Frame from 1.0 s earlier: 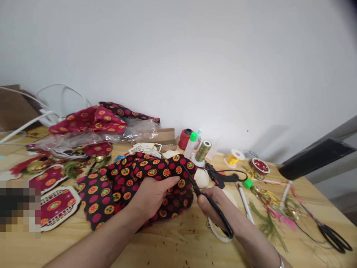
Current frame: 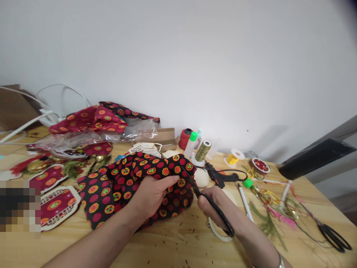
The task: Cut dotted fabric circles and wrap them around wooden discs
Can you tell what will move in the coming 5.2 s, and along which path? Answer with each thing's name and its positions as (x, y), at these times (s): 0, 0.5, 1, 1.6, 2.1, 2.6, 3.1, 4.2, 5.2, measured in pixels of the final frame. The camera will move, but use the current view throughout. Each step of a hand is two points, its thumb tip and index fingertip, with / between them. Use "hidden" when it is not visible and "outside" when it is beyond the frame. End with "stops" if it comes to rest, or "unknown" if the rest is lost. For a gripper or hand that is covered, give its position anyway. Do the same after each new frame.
left hand: (181, 174)/(183, 165) (181, 175)/(183, 165) (182, 179)/(184, 173) (183, 182)/(185, 182) (183, 182)/(185, 182) (184, 182)/(186, 181) (179, 179)/(183, 172) (180, 174)/(183, 168) (182, 179)/(186, 171)

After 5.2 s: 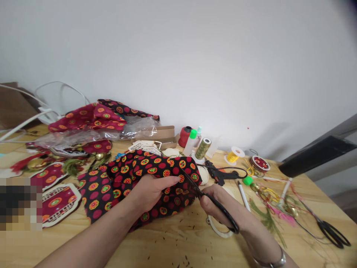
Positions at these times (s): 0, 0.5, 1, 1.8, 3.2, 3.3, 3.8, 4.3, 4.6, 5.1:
black fabric with colorful dots: (136, 179) (136, 180) (136, 179) (137, 179) (141, 177) (141, 177) (142, 178) (142, 178) (143, 180) (145, 176)
large black scissors: (210, 199) (210, 199) (210, 200) (210, 200) (208, 197) (208, 197) (209, 201) (212, 202) (212, 201) (215, 193)
left hand: (181, 176)/(185, 169) (181, 177)/(184, 170) (182, 177)/(185, 169) (181, 175)/(183, 166) (181, 179)/(182, 168) (181, 179)/(183, 169) (183, 181)/(185, 168) (183, 182)/(186, 170) (183, 183)/(187, 172) (176, 168)/(180, 168)
right hand: (202, 199)/(215, 209) (200, 200)/(215, 209) (198, 201)/(215, 208) (201, 204)/(216, 210) (200, 201)/(213, 208) (200, 201)/(212, 209) (194, 211)/(214, 210) (196, 211)/(216, 210) (198, 211)/(219, 209) (199, 198)/(220, 200)

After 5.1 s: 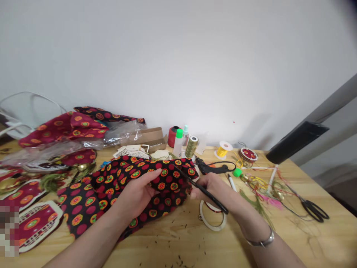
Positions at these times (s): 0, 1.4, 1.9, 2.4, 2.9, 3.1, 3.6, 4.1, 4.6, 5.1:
left hand: (161, 170)/(167, 170) (164, 171)/(164, 160) (165, 173)/(165, 164) (167, 174)/(167, 164) (167, 175)/(168, 165) (168, 176)/(169, 169) (169, 179)/(170, 173) (170, 180)/(171, 173) stops
right hand: (186, 198)/(208, 197) (185, 196)/(205, 199) (188, 195)/(205, 201) (187, 194)/(199, 201) unknown

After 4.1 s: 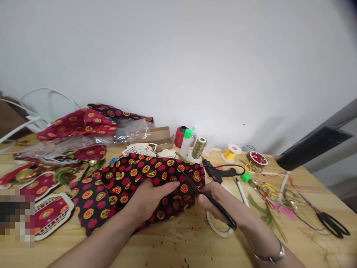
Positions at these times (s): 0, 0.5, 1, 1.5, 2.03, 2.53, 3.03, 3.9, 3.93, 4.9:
black fabric with colorful dots: (137, 182) (137, 182) (137, 182) (138, 182) (138, 183) (143, 182) (155, 167) (153, 168) stops
large black scissors: (208, 197) (208, 197) (209, 198) (212, 200) (212, 200) (218, 183) (228, 179) (204, 191) (204, 191) (202, 195)
left hand: (178, 180)/(179, 173) (179, 180)/(180, 174) (179, 181)/(180, 175) (178, 184)/(180, 175) (177, 185)/(178, 178) (165, 163)/(173, 169) (139, 150)/(149, 141) (154, 154)/(166, 166) (159, 157)/(168, 167) (156, 157)/(162, 158)
right hand: (197, 198)/(211, 207) (197, 199)/(213, 206) (198, 203)/(216, 205) (199, 207)/(215, 208) (195, 208)/(216, 210) (207, 183)/(222, 196) (243, 175)/(224, 194) (206, 183)/(205, 210) (205, 183)/(205, 210) (192, 198)/(206, 214)

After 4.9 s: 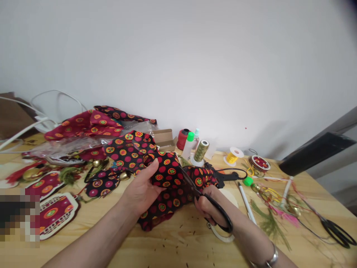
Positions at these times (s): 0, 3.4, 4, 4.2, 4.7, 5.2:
left hand: (160, 159)/(166, 160) (181, 182)/(180, 177) stops
right hand: (195, 201)/(209, 218) (202, 203)/(213, 213) (200, 203)/(215, 213) (200, 202)/(214, 212) (197, 209)/(215, 213) (201, 205)/(216, 214)

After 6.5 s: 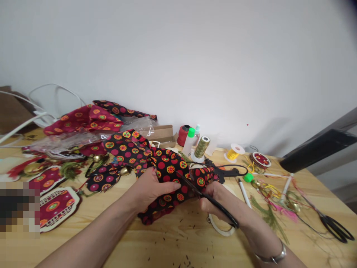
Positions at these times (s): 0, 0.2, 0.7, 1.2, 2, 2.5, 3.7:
large black scissors: (209, 199) (210, 200) (210, 188) (210, 194) (210, 197) stops
left hand: (183, 185)/(185, 173) (182, 187)/(185, 175) (176, 169)/(167, 162) (179, 172)/(175, 154) (179, 179)/(180, 157) (182, 181)/(182, 159) (182, 182)/(181, 157)
right hand: (197, 206)/(216, 205) (198, 209)/(218, 205) (201, 190)/(218, 201) (204, 197)/(216, 202) (198, 201)/(214, 208) (204, 201)/(214, 207) (207, 199)/(215, 207)

